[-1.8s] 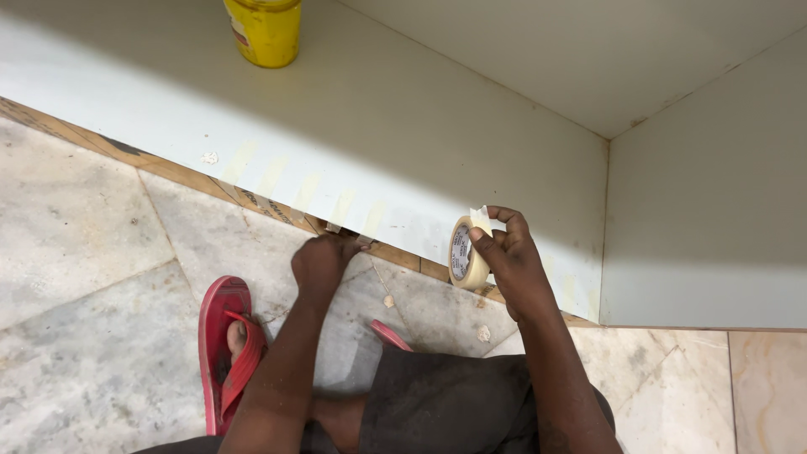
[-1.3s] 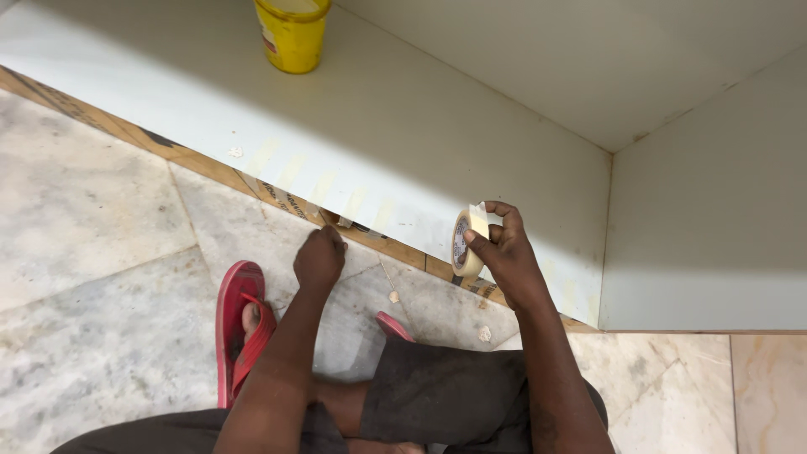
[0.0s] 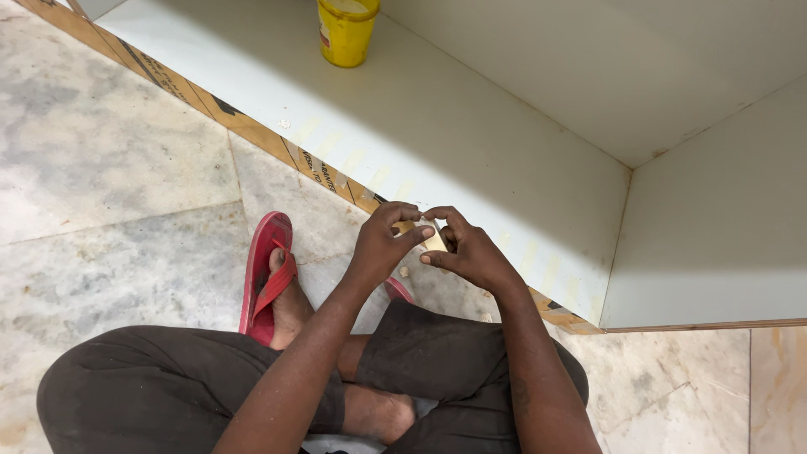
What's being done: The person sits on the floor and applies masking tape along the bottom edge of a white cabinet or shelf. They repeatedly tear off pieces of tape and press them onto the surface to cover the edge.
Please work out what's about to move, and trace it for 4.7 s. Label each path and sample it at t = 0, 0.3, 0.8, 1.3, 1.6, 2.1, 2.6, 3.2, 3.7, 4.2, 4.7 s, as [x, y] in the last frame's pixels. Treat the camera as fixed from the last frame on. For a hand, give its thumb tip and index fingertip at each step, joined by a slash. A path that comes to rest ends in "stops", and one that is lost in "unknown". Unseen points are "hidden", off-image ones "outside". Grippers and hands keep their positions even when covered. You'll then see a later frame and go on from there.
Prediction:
roll of masking tape: [431, 237] [432, 240] [460, 203] [442, 173] [440, 174] [454, 168] [477, 173] [479, 174] [485, 183] [485, 205] [512, 227]
left hand: [429, 229]/[418, 219] [422, 225]/[417, 227] [410, 229]/[410, 231] [416, 233]/[416, 234] [415, 229]/[414, 232] [413, 230]/[416, 241] [425, 239]/[423, 216] [434, 223]/[433, 205] stops
right hand: [418, 259]/[428, 219] [419, 265]/[430, 222] [445, 219]/[456, 209] [434, 194]/[435, 198] [432, 194]/[432, 198] [445, 187]/[437, 193] [440, 201]/[444, 189] [441, 193]/[439, 192] [447, 198]/[445, 198] [440, 211]/[449, 199] [480, 197]/[487, 197]

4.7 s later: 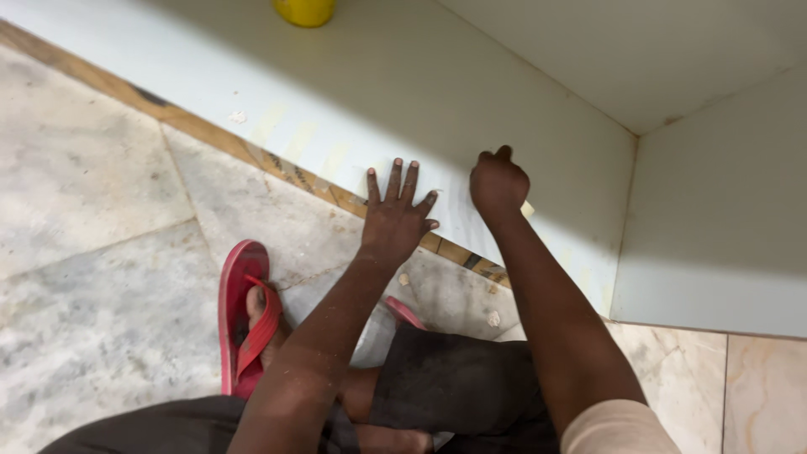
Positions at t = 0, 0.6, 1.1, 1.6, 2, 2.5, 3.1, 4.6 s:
roll of masking tape: [523, 208] [517, 259] [501, 258] [508, 276] [488, 245] [469, 213] [464, 210] [496, 158]
left hand: [437, 224]/[434, 194] [438, 184]/[437, 152] [505, 231]/[488, 219] [452, 240]/[447, 247] [430, 254]/[428, 249] [432, 244]/[432, 246] [431, 244]/[431, 246] [459, 249]/[450, 220]
right hand: [484, 174]/[492, 173] [542, 230]/[530, 228] [500, 245]/[508, 211] [476, 277]/[493, 233] [473, 275]/[468, 253] [458, 246]/[462, 236] [452, 238]/[460, 233] [460, 200]/[460, 191]

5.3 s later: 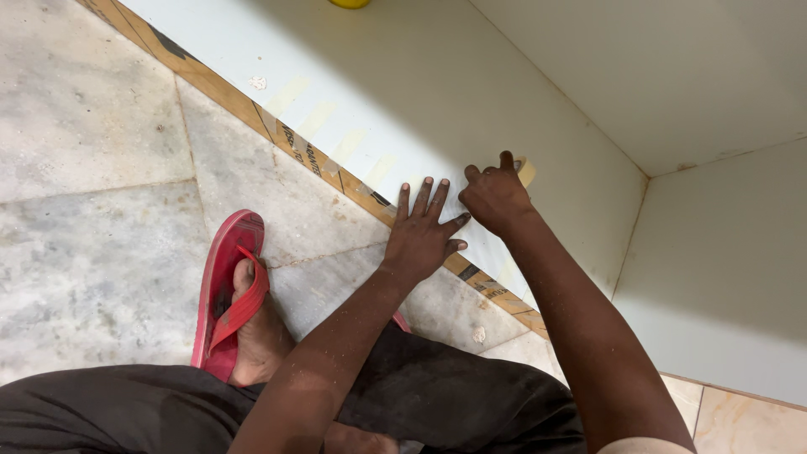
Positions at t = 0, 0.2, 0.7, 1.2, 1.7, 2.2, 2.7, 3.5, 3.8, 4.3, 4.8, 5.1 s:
roll of masking tape: [521, 173] [528, 184] [532, 197] [527, 222] [543, 220] [565, 268] [563, 268] [535, 268] [534, 269] [521, 268] [505, 272] [502, 273]
left hand: [465, 245]/[465, 216] [463, 247]/[466, 216] [465, 248]/[463, 219] [465, 245]/[457, 222] [466, 247]/[467, 216] [474, 232]/[476, 187] [433, 253]/[459, 213] [401, 235]/[366, 241] [373, 215]/[357, 217] [362, 201]/[332, 170] [352, 198]/[320, 166] [319, 181]/[284, 146]
right hand: [483, 203]/[483, 211] [479, 209]/[483, 212] [471, 216]/[478, 211] [466, 221]/[480, 209] [538, 196]/[547, 202] [596, 245]/[594, 242] [583, 249]/[588, 241] [549, 248]/[561, 237] [547, 251]/[554, 241] [531, 249]/[537, 240] [508, 255]/[518, 243] [505, 255]/[514, 242]

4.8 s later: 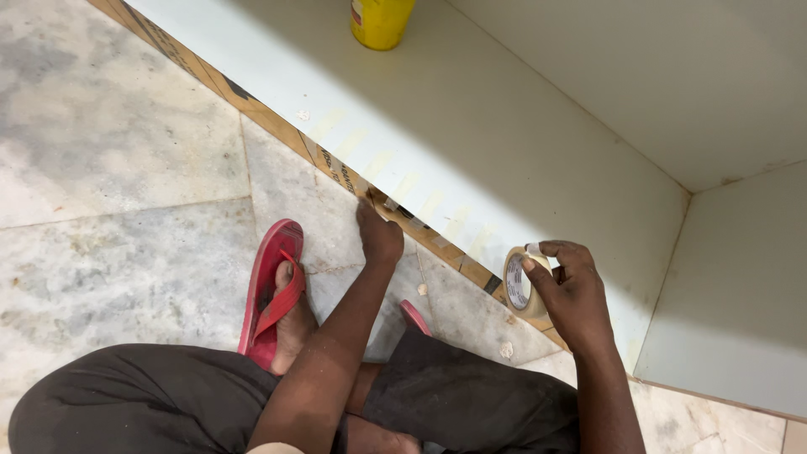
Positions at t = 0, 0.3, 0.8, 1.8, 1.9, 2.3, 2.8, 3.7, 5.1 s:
roll of masking tape: [526, 280] [522, 281] [518, 271] [534, 403] [530, 425] [516, 402] [463, 383] [480, 365] [525, 219]
left hand: [388, 221]/[360, 195] [360, 207]/[331, 178] [369, 194]/[370, 199] [515, 394]/[493, 394] [516, 395]/[505, 401] [462, 345]/[472, 340] [435, 330]/[448, 320] [444, 310]/[441, 306] [473, 268]/[471, 270]
right hand: [526, 263]/[538, 254] [523, 262]/[534, 252] [524, 257]/[535, 241] [519, 418]/[563, 336] [511, 441]/[554, 347] [482, 423]/[524, 346] [433, 409]/[455, 344] [483, 358]/[491, 314] [514, 252]/[525, 249]

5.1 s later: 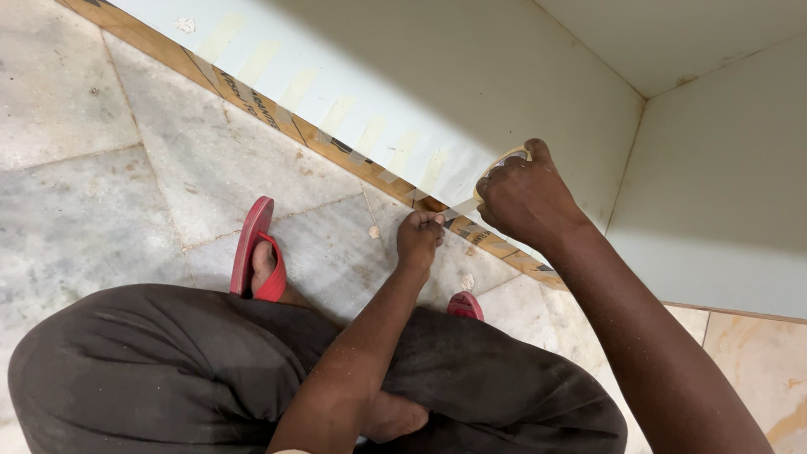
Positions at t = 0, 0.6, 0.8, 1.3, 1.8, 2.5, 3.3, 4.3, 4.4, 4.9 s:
roll of masking tape: [503, 169] [509, 166] [519, 164] [526, 148] [541, 150] [543, 149] [548, 173] [568, 297] [571, 292] [546, 277]
left hand: [443, 217]/[440, 218] [445, 215]/[440, 217] [448, 217]/[435, 220] [444, 222]/[418, 231] [450, 228]/[447, 215] [472, 226]/[473, 202] [477, 223]/[480, 198] [485, 218]/[492, 176] [486, 206]/[493, 167] [474, 163]/[464, 147]
right hand: [491, 208]/[502, 203] [486, 202]/[502, 197] [479, 208]/[504, 192] [479, 194]/[504, 179] [479, 189]/[501, 176] [483, 188]/[494, 173] [487, 196]/[495, 193] [585, 268]/[592, 262] [589, 268]/[594, 260] [569, 269]/[580, 246]

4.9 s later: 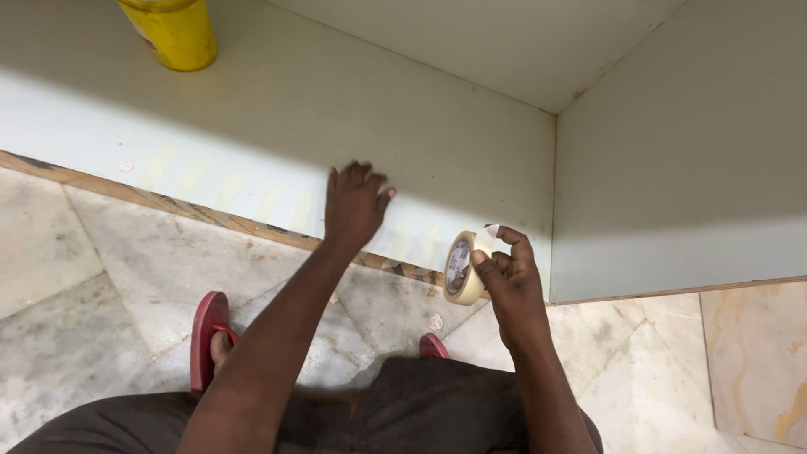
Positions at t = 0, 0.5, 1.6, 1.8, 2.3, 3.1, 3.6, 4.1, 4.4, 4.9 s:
roll of masking tape: [467, 267] [427, 296] [391, 295] [391, 296] [389, 260] [393, 255] [383, 246] [378, 260] [380, 263] [383, 272]
left hand: [391, 192]/[381, 180] [416, 283]/[410, 252] [390, 298]/[391, 265] [392, 301]/[385, 255] [402, 295]/[407, 287] [413, 317]/[417, 308] [399, 318]/[393, 304] [394, 300]/[390, 302] [409, 333]/[398, 308] [404, 333]/[396, 315]
right hand: [478, 255]/[489, 233] [421, 302]/[434, 258] [457, 265]/[450, 272] [446, 269]/[440, 286] [449, 279]/[432, 287] [422, 311]/[412, 297] [398, 314]/[405, 288] [400, 306]/[436, 290] [402, 311]/[442, 300] [399, 309]/[436, 299]

